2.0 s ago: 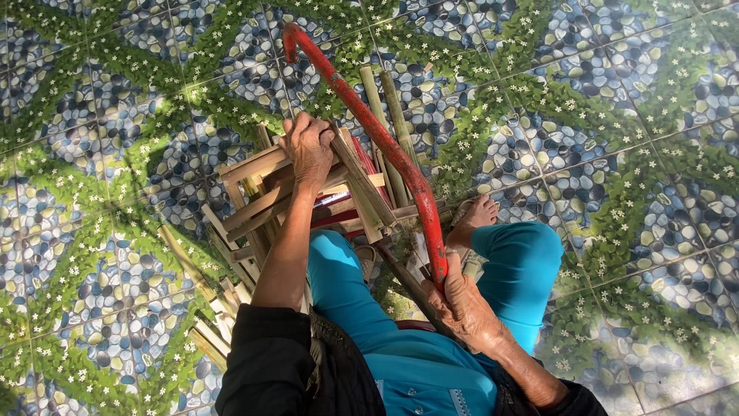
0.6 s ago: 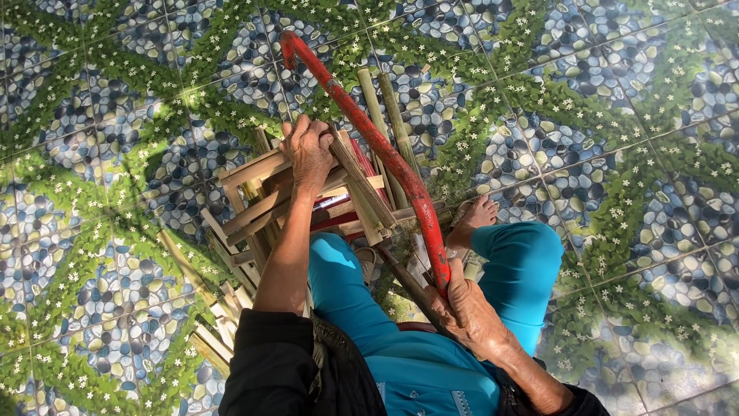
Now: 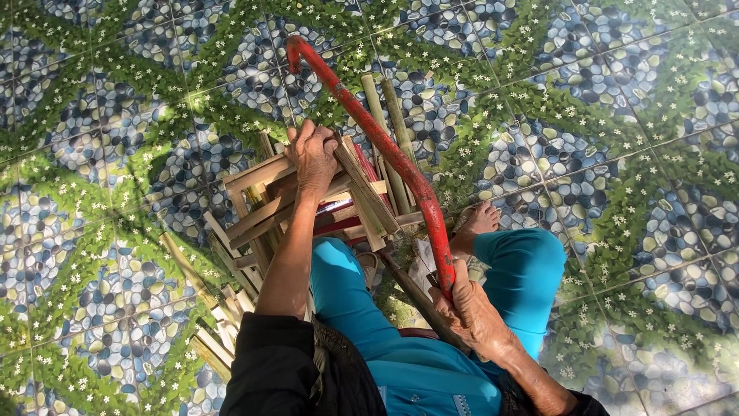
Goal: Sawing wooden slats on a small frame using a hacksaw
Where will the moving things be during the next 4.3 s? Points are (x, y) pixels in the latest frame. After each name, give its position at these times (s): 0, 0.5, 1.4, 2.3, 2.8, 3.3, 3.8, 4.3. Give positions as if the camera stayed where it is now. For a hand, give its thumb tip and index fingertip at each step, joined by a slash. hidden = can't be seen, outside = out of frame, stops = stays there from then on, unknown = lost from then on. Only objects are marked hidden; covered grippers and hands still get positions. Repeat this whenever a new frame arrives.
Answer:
right hand: (443, 300)/(438, 260) (449, 278)/(432, 298) (437, 304)/(449, 263) (439, 302)/(453, 269) (452, 271)/(444, 314) (437, 304)/(450, 264) (453, 263)/(448, 304) (454, 256)/(449, 298)

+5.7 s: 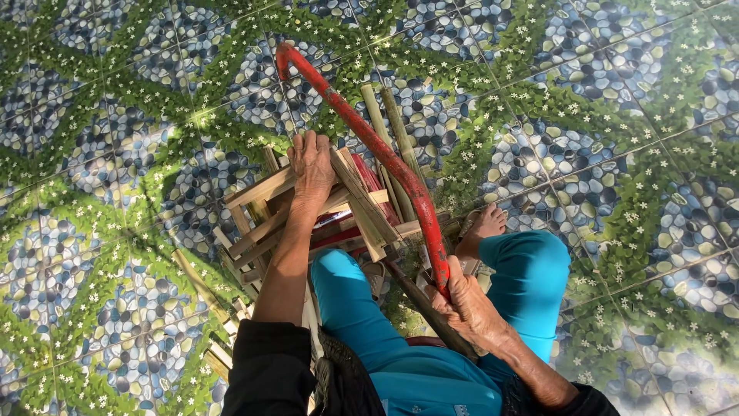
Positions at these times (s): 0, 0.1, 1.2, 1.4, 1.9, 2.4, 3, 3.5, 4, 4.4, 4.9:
red hacksaw: (383, 154) (385, 153) (399, 142) (402, 142) (408, 146) (408, 144) (400, 138) (403, 132) (397, 121) (459, 114) (511, 165)
left hand: (317, 157)/(324, 148) (315, 158)/(324, 150) (313, 164)/(323, 145) (315, 165)/(323, 148) (316, 172)/(327, 153) (317, 171)/(328, 151) (316, 171)/(329, 154) (328, 164)/(331, 156) (331, 170)/(330, 155) (329, 160)/(329, 154) (318, 134)/(324, 132)
right hand: (450, 269)/(452, 313) (450, 266)/(451, 312) (430, 296)/(422, 265) (432, 297)/(427, 282) (460, 315)/(434, 288) (433, 299)/(435, 251) (426, 296)/(425, 280) (413, 284)/(423, 272) (415, 272)/(421, 261) (479, 280)/(484, 269) (511, 290)/(520, 282)

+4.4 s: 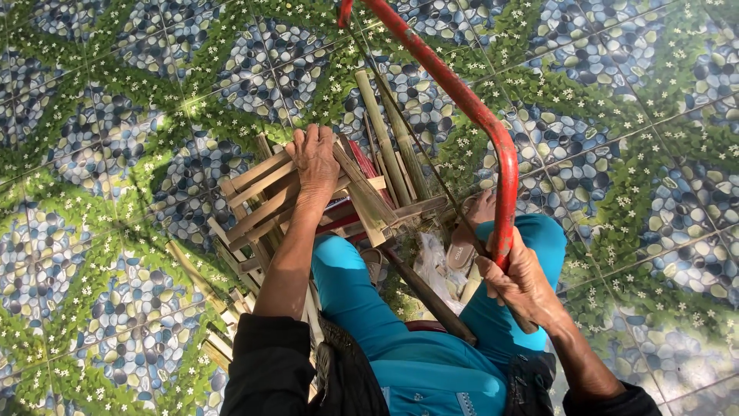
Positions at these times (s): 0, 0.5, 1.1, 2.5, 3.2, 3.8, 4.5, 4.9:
red hacksaw: (460, 96) (510, 149) (533, 150) (624, 133) (608, 138) (598, 141) (552, 142) (554, 142)
short bamboo slat: (284, 172) (269, 174) (331, 125) outside (441, 183) (452, 173) (272, 178) (289, 178)
left hand: (326, 147)/(326, 141) (317, 119)/(323, 116) (339, 62)/(335, 29) (397, 12)/outside (431, 147)/(433, 155) (428, 155)/(427, 162) (215, 216)/(209, 211) (237, 210)/(234, 208)
right hand: (481, 263)/(486, 252) (511, 273)/(520, 264) (527, 271)/(540, 270) (571, 266)/(587, 268) (559, 267)/(575, 268) (557, 266)/(567, 264) (536, 265)/(544, 261) (536, 267)/(546, 264)

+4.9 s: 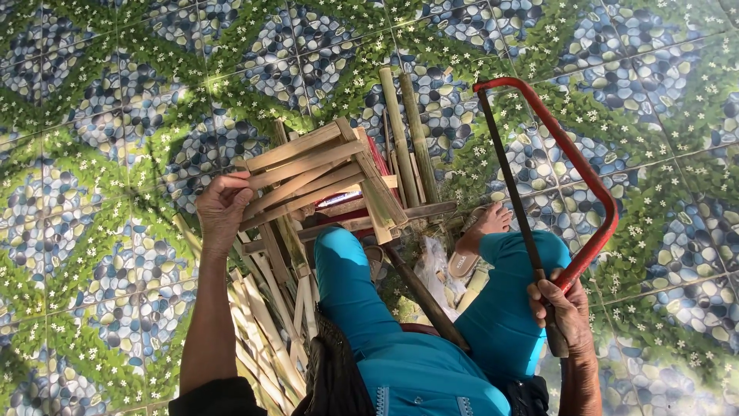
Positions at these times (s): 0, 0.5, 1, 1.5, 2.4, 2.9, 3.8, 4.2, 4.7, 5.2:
short bamboo slat: (298, 185) (293, 185) (291, 182) (278, 181) (307, 177) (306, 178) (307, 178) (306, 178) (316, 172) (306, 177)
left hand: (250, 188)/(248, 186) (232, 193)/(239, 182) (236, 209)/(238, 202) (213, 205)/(216, 199) (249, 204)/(245, 198) (247, 208)/(243, 200) (246, 206)/(241, 198) (239, 185)/(234, 177) (312, 177)/(311, 160) (253, 183)/(250, 173)

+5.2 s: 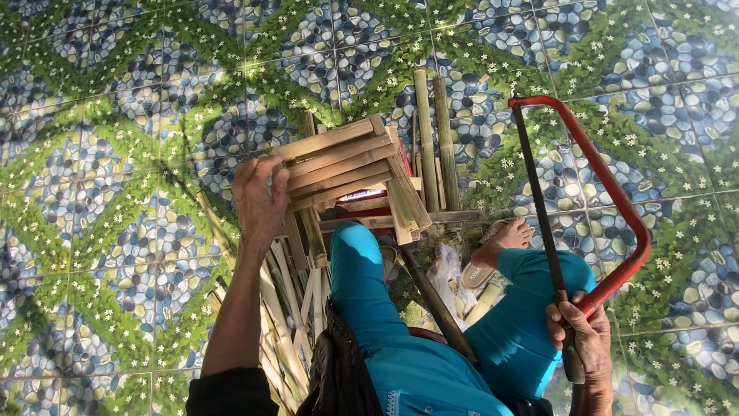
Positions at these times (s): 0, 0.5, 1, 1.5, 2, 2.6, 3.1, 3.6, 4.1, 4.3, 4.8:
left hand: (284, 169)/(282, 159) (268, 215)/(268, 212) (272, 204)/(270, 202) (277, 208)/(273, 200) (275, 203)/(266, 197) (360, 182)/(343, 146) (354, 176)/(357, 150) (341, 181)/(356, 153) (363, 180)/(342, 145) stops

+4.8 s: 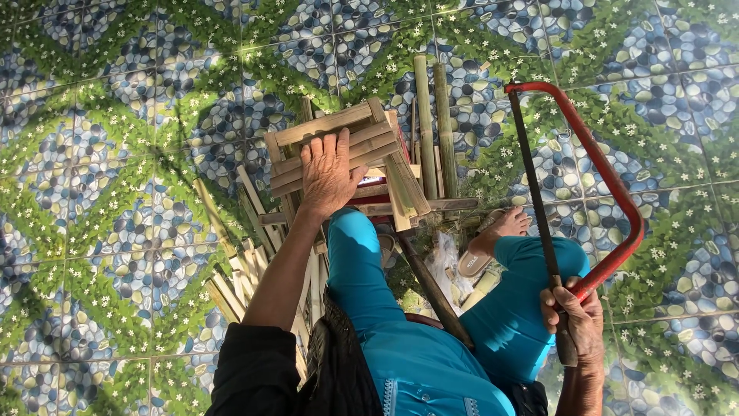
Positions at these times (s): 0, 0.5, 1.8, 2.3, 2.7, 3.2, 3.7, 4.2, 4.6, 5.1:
red hacksaw: (602, 164) (601, 164) (737, 210) (594, 134) (646, 128) (621, 116) (579, 113) (592, 115) (578, 116) (588, 122)
short bamboo slat: (331, 147) (332, 151) (236, 136) (375, 195) (383, 219) (393, 226) (337, 190) (349, 174) stops
short bamboo slat: (333, 158) (334, 161) (234, 144) (374, 203) (382, 226) (393, 233) (339, 196) (350, 181) stops
short bamboo slat: (335, 168) (335, 168) (232, 148) (374, 207) (382, 230) (394, 237) (340, 199) (351, 184) stops
short bamboo slat: (335, 171) (335, 172) (231, 153) (374, 211) (382, 234) (394, 241) (341, 203) (352, 188) stops
left hand: (366, 168)/(344, 132) (365, 166)/(344, 141) (222, 117)/(242, 153) (358, 172)/(372, 197) (366, 214)/(383, 230) (384, 227)/(399, 221) (336, 181)/(349, 179) (342, 169)/(354, 167) (346, 173)/(355, 168) (366, 195)/(368, 190)
right hand: (560, 290)/(567, 285) (559, 290)/(566, 286) (525, 267)/(530, 246) (445, 265)/(453, 233) (450, 230)/(453, 210) (453, 222)/(452, 209) (469, 215)/(439, 217) (445, 233)/(449, 211) (444, 244)/(447, 225) (457, 252)/(458, 229)

